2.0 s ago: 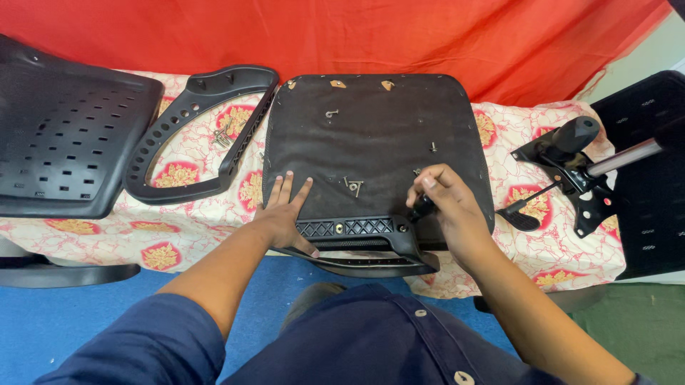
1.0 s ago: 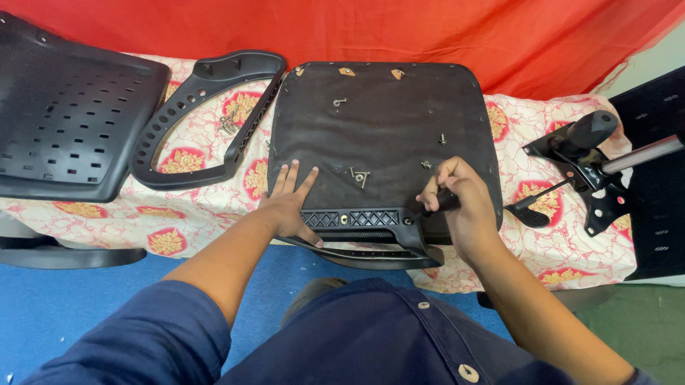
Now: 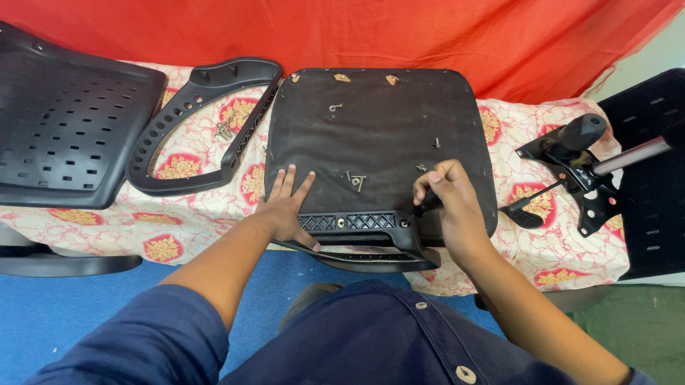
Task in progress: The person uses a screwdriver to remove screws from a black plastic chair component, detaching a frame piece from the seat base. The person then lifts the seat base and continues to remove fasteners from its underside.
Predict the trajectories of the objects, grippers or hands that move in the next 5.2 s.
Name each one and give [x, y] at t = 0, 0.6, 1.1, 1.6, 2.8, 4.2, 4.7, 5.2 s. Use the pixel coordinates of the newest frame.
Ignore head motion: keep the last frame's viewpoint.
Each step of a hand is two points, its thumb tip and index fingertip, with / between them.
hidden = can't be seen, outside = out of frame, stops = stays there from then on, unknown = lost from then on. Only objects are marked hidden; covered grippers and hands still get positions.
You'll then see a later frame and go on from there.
black-handled screwdriver: [427, 203] [411, 206] [425, 201] [437, 199] [430, 199] [433, 199] [428, 201] [416, 203]
right hand: [435, 174]/[431, 181] [409, 182]/[399, 183] [433, 169]/[437, 174] [456, 171]/[439, 174] [441, 172]/[430, 183] [453, 166]/[442, 179] [450, 159]/[429, 186] [429, 172]/[415, 195]

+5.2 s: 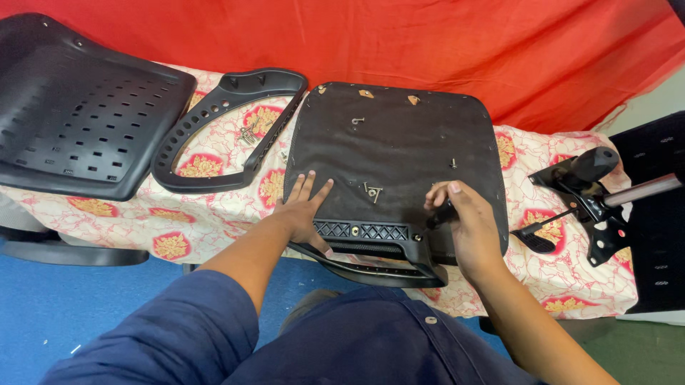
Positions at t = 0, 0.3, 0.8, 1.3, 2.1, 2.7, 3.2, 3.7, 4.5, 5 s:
right hand: [456, 186]/[440, 207] [446, 189]/[433, 206] [454, 186]/[443, 201] [464, 184]/[444, 200] [450, 183]/[448, 189] [452, 184]/[448, 190] [450, 184]/[443, 196] [462, 186]/[454, 195] [476, 183]/[454, 201] [483, 174]/[459, 198]

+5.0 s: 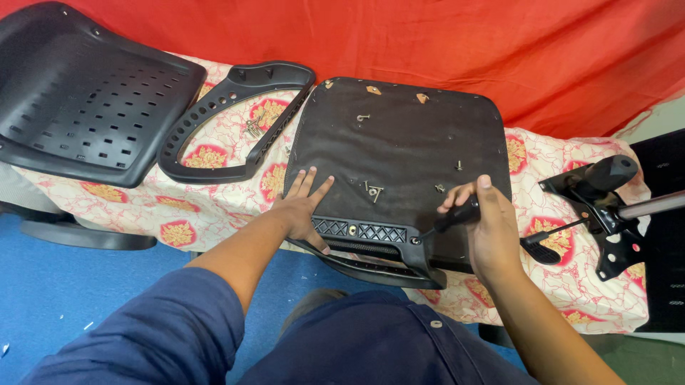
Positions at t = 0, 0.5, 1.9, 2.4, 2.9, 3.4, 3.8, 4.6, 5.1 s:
black-handled screwdriver: [452, 218] [442, 216] [436, 207] [441, 216] [435, 221] [446, 213] stops
right hand: [490, 178]/[463, 203] [456, 183]/[449, 195] [446, 175]/[439, 185] [462, 181]/[448, 190] [450, 193]/[446, 200] [474, 178]/[449, 197] [466, 181]/[460, 187] [456, 189]/[440, 205] [461, 185]/[439, 201]

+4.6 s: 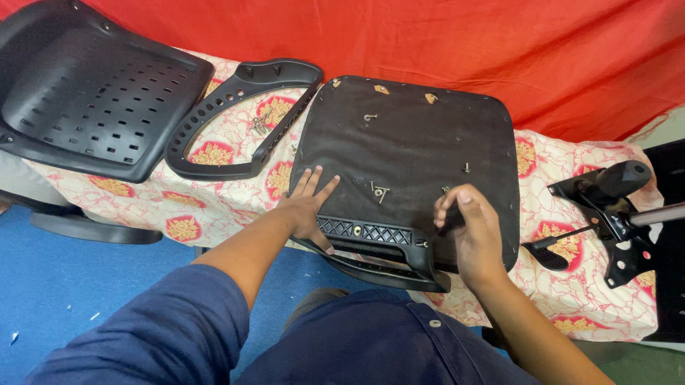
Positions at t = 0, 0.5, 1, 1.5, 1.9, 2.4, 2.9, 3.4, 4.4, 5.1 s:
right hand: [464, 191]/[447, 207] [469, 188]/[446, 203] [473, 186]/[462, 196] [462, 182]/[443, 201] [491, 177]/[459, 209] [490, 181]/[465, 203] [466, 191]/[460, 199] [481, 186]/[467, 202] [465, 191]/[446, 206] [463, 193]/[448, 216]

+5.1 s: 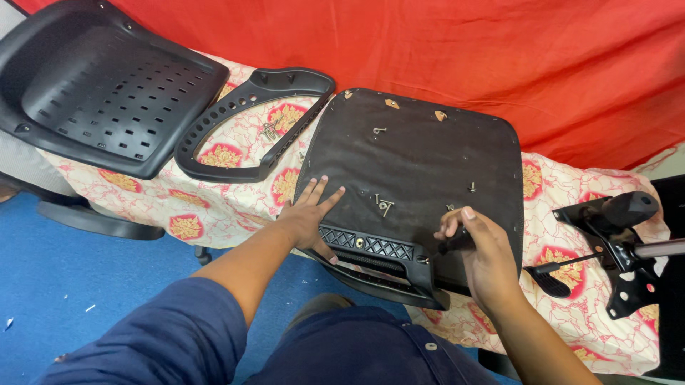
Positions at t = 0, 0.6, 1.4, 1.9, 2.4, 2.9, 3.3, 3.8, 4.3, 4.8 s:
black-handled screwdriver: [454, 242] [468, 243] [462, 245] [458, 244] stops
right hand: [469, 212]/[452, 234] [494, 206]/[471, 221] [489, 216]/[470, 229] [481, 211]/[462, 232] [476, 206]/[459, 215] [471, 217]/[463, 222] [476, 216]/[459, 237] [492, 209]/[459, 229] [471, 212]/[461, 222] [485, 207]/[465, 221]

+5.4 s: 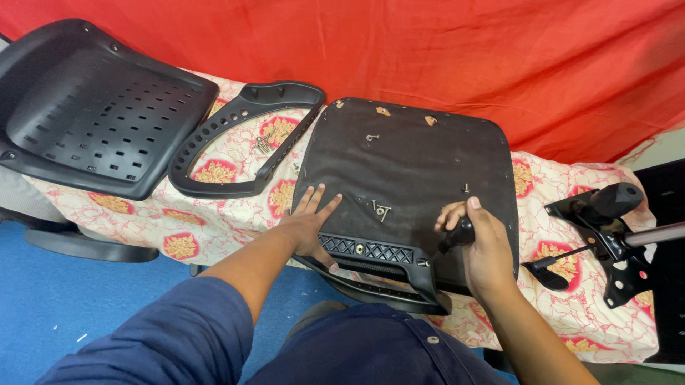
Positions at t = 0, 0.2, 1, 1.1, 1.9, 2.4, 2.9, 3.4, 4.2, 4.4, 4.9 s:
black-handled screwdriver: [454, 237] [452, 238] [452, 237] [454, 239] [454, 238] [463, 241] [466, 239] [458, 242] [448, 243] [451, 239] [469, 239]
right hand: [478, 199]/[454, 226] [475, 200]/[450, 225] [472, 210]/[462, 217] [474, 209]/[463, 219] [467, 209]/[454, 221] [479, 205]/[470, 217] [491, 206]/[467, 224] [476, 210]/[467, 218] [458, 214]/[453, 224] [459, 208]/[456, 218] [501, 205]/[477, 223]

